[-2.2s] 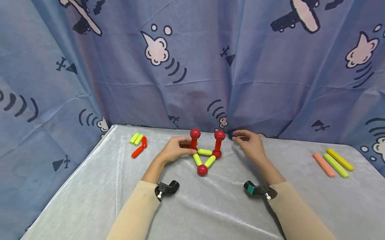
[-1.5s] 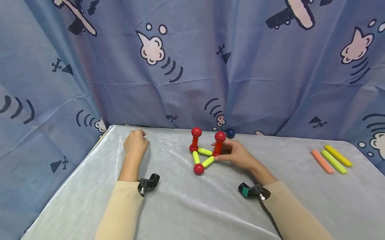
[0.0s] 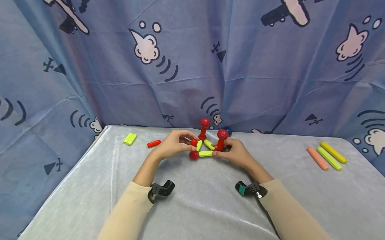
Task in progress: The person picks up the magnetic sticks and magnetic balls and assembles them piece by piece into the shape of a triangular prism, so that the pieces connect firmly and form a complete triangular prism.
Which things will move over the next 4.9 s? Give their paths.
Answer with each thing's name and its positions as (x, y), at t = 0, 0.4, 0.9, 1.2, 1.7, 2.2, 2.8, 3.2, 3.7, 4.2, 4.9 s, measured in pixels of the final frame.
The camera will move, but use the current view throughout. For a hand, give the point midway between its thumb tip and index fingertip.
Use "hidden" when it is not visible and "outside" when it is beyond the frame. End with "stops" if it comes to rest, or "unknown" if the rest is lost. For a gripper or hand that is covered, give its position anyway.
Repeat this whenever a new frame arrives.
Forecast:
magnetic stick-and-ball structure: (209, 145) (209, 147) (209, 149) (209, 150) (209, 150) (208, 150) (206, 153) (206, 153) (206, 149) (206, 149) (205, 153)
blue magnetic ball: (229, 131) (229, 131) (229, 131) (226, 131) (229, 120) (206, 118) (192, 136) (192, 138) (192, 138) (192, 138) (191, 141)
short red magnetic stick: (194, 143) (195, 145) (193, 146) (194, 147) (193, 147) (193, 147) (193, 148) (193, 148) (192, 148) stops
short red magnetic stick: (154, 143) (154, 143) (154, 143) (154, 143) (154, 143) (154, 143) (154, 143) (154, 143) (156, 142) (158, 141) (169, 126)
left hand: (203, 144) (204, 147) (204, 149) (204, 150) (204, 150) (204, 149) (203, 150) (203, 150) (185, 137) (165, 137) (178, 127)
right hand: (219, 150) (218, 154) (234, 142) (233, 132) (234, 119) (212, 117) (197, 137) (200, 132) (230, 119) (217, 137) (214, 142)

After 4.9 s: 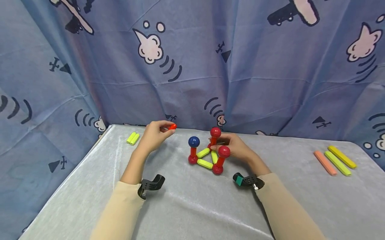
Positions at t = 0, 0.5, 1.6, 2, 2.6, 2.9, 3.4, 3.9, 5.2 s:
magnetic stick-and-ball structure: (208, 154) (209, 153) (210, 153) (208, 151) (205, 145) stops
blue magnetic ball: (194, 142) (195, 142) (193, 142) (193, 141) (194, 125) stops
short red magnetic stick: (193, 151) (193, 151) (193, 152) (193, 152) (194, 134) stops
short red magnetic stick: (172, 127) (203, 121) (205, 135) (204, 136) (206, 128) stops
short lime magnetic stick: (131, 137) (131, 137) (131, 137) (131, 137) (131, 137) (131, 137) hidden hidden (187, 123)
left hand: (181, 128) (211, 120) (215, 135) (202, 153) (198, 142) (170, 130) (143, 135) (146, 136) (195, 123)
right hand: (218, 143) (221, 135) (220, 131) (217, 141) (219, 145) (218, 146) (218, 147) (221, 142) (227, 131)

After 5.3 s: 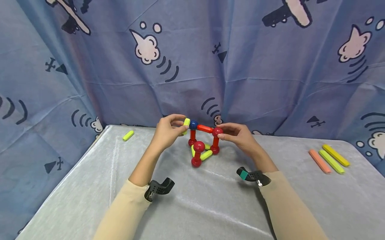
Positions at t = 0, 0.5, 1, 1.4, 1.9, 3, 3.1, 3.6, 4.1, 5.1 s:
blue magnetic ball: (193, 125) (195, 125) (194, 124) (194, 124) (192, 123) (193, 122) (193, 123) (194, 122) (200, 121) (201, 121)
short lime magnetic stick: (186, 125) (192, 131) (194, 134) (196, 133) (198, 133) (195, 132) (195, 132) (195, 130) stops
left hand: (194, 122) (201, 127) (202, 129) (203, 129) (208, 133) (204, 132) (204, 131) (204, 138) (199, 135) (138, 129)

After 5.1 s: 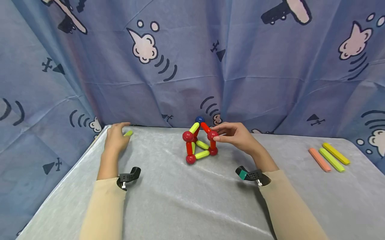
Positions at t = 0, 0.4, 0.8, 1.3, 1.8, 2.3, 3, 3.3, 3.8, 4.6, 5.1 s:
magnetic stick-and-ball structure: (200, 142) (200, 142) (200, 141) (200, 143) (201, 143) (201, 142) (203, 141) (202, 142) (202, 143) (216, 145) (215, 145)
blue magnetic ball: (200, 121) (200, 120) (200, 120) (200, 120) (199, 120) (200, 121) (200, 120) (198, 121) (196, 122) (217, 124) (216, 124)
short red magnetic stick: (205, 127) (205, 127) (205, 127) (206, 126) (205, 126) (206, 127) (208, 126) (206, 127) (206, 128) (223, 133) (223, 133)
short lime magnetic stick: (194, 127) (194, 127) (194, 127) (195, 126) (196, 124) (194, 128) (197, 128) (194, 129) (193, 130) (210, 132) (210, 132)
short lime magnetic stick: (128, 134) (130, 134) (154, 119) (200, 130) (201, 135) (204, 135) (204, 135) (203, 136) (204, 137) (217, 141) (216, 141)
left hand: (136, 129) (139, 133) (163, 118) (208, 132) (210, 137) (206, 132) (203, 137) (202, 139) (199, 147) (217, 158) (217, 157)
right hand: (219, 134) (219, 135) (220, 134) (219, 134) (220, 134) (220, 134) (214, 150) (213, 150) (212, 151) (225, 156) (226, 157)

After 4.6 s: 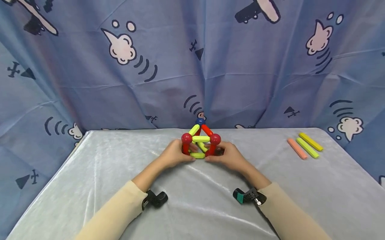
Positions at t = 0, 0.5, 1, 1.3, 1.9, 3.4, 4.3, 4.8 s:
long salmon magnetic stick: (297, 149) (297, 149) (297, 149) (295, 146) (291, 142) (195, 148) (196, 153) (197, 153)
left hand: (203, 155) (203, 154) (192, 143) (192, 134) (192, 138) stops
right hand: (211, 153) (211, 154) (241, 143) (273, 135) (298, 141) (198, 148) (211, 143) (211, 150)

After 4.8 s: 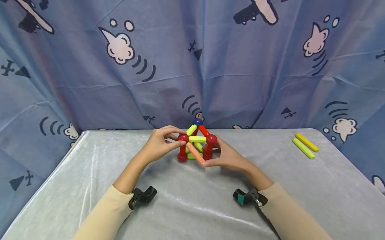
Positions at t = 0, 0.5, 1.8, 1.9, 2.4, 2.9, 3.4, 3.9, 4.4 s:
blue magnetic ball: (198, 123) (199, 123) (201, 122) (201, 122) (199, 122) (196, 122) (184, 123) (183, 127) (183, 132)
short red magnetic stick: (196, 133) (197, 133) (198, 132) (197, 132) (197, 132) (194, 132) (189, 135) (183, 138) (183, 143)
short red magnetic stick: (204, 131) (205, 132) (205, 131) (205, 132) (204, 131) (204, 130) (197, 125) (196, 125) (194, 126)
short lime magnetic stick: (197, 139) (198, 140) (197, 139) (197, 139) (197, 139) (198, 139) (202, 134) (205, 131) (205, 130)
long salmon magnetic stick: (196, 154) (196, 151) (196, 149) (196, 149) (196, 148) (197, 147) (202, 143) hidden hidden
left hand: (193, 139) (193, 138) (192, 137) (191, 137) (191, 137) (192, 139) (197, 143) (189, 127) (191, 132)
right hand: (209, 150) (206, 154) (207, 152) (207, 152) (208, 150) (211, 148) (215, 142) (219, 137) (213, 139)

